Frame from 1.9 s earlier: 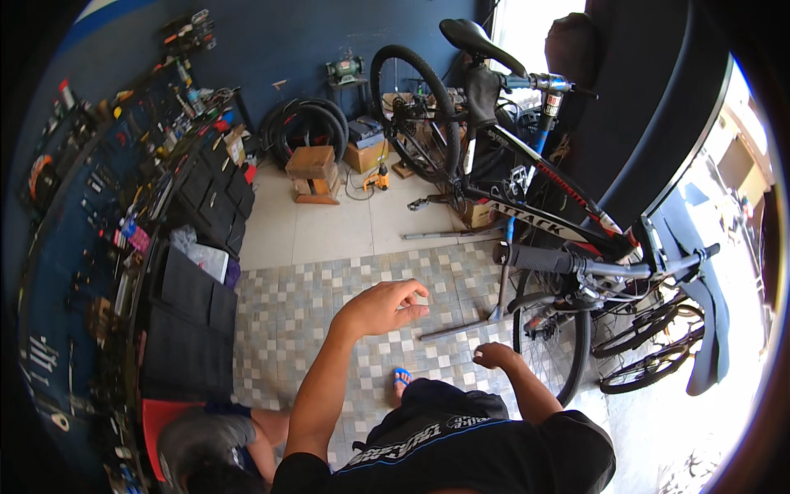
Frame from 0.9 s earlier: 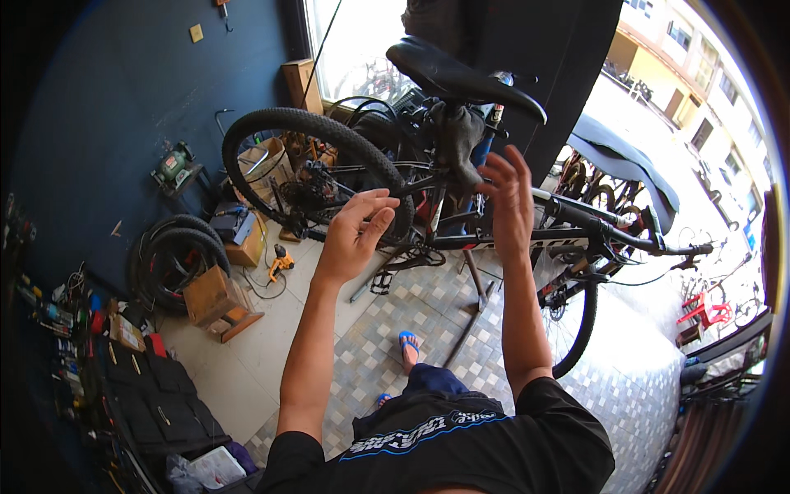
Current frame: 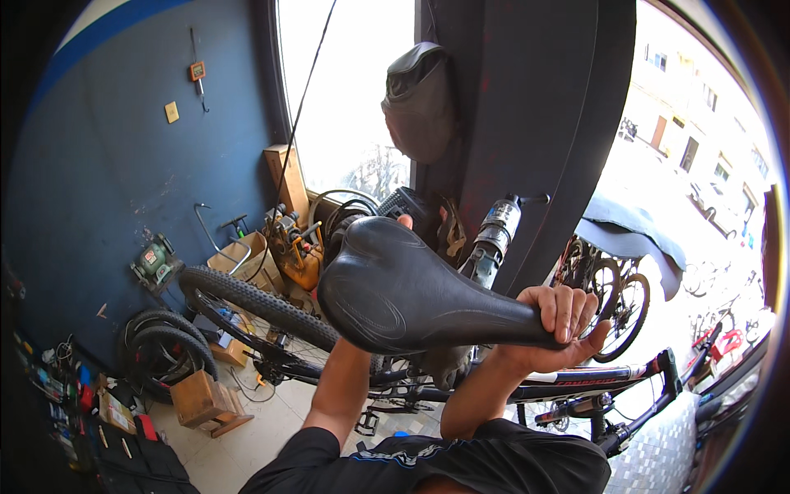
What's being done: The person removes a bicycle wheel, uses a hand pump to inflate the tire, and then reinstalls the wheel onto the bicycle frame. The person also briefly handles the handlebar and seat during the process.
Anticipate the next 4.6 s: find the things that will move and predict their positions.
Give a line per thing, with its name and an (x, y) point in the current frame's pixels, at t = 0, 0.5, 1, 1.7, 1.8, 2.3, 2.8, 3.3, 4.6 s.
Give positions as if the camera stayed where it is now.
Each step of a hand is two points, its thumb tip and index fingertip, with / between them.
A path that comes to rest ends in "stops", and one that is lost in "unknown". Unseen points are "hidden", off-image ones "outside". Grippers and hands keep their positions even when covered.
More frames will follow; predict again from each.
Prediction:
black, red and white mountain bike: (451, 358) (451, 355) (454, 343) (439, 388) (426, 396) (408, 455) (435, 484) (440, 485) (516, 435)
left hand: (395, 223)/(398, 232) (384, 283)/(388, 257) (379, 266)/(391, 257) (293, 402)/(316, 304) (300, 422)/(316, 317) (315, 478)/(308, 444) (290, 472)/(300, 455) (275, 466)/(290, 457) (398, 464)/(404, 456)
right hand: (616, 318)/(579, 335) (616, 319)/(580, 329) (620, 316)/(588, 313) (610, 385)/(567, 398) (598, 395)/(555, 411) (488, 465)/(462, 478) outside outside (638, 474)/(647, 464)

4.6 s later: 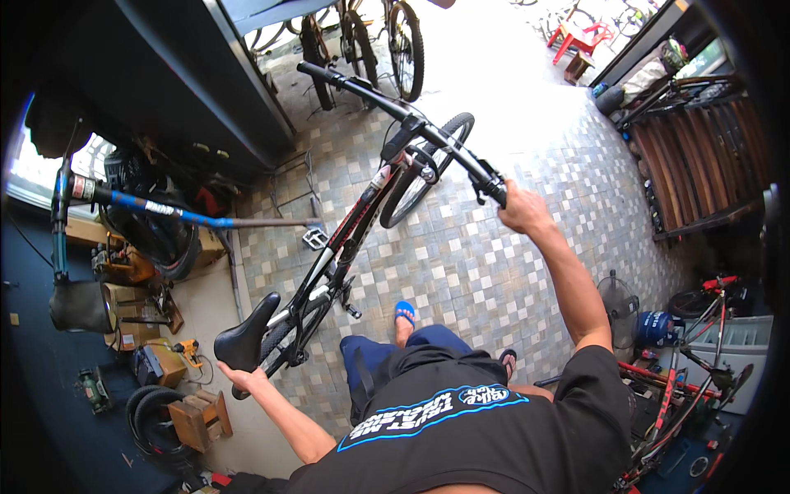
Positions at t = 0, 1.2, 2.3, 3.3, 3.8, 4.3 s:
black, red and white mountain bike: (346, 235) (419, 106) (435, 146) (404, 190) (409, 186) (405, 177)
left hand: (214, 362)/(226, 347) (379, 78)/(346, 79) (414, 124)/(392, 127) (439, 113)/(421, 119) (440, 112)/(419, 123) (439, 118)/(418, 129)
right hand: (502, 209)/(510, 189) (506, 112)/(487, 99) (511, 96)/(502, 93) (443, 163)/(437, 163) (443, 166)/(441, 164) (432, 165)/(438, 165)

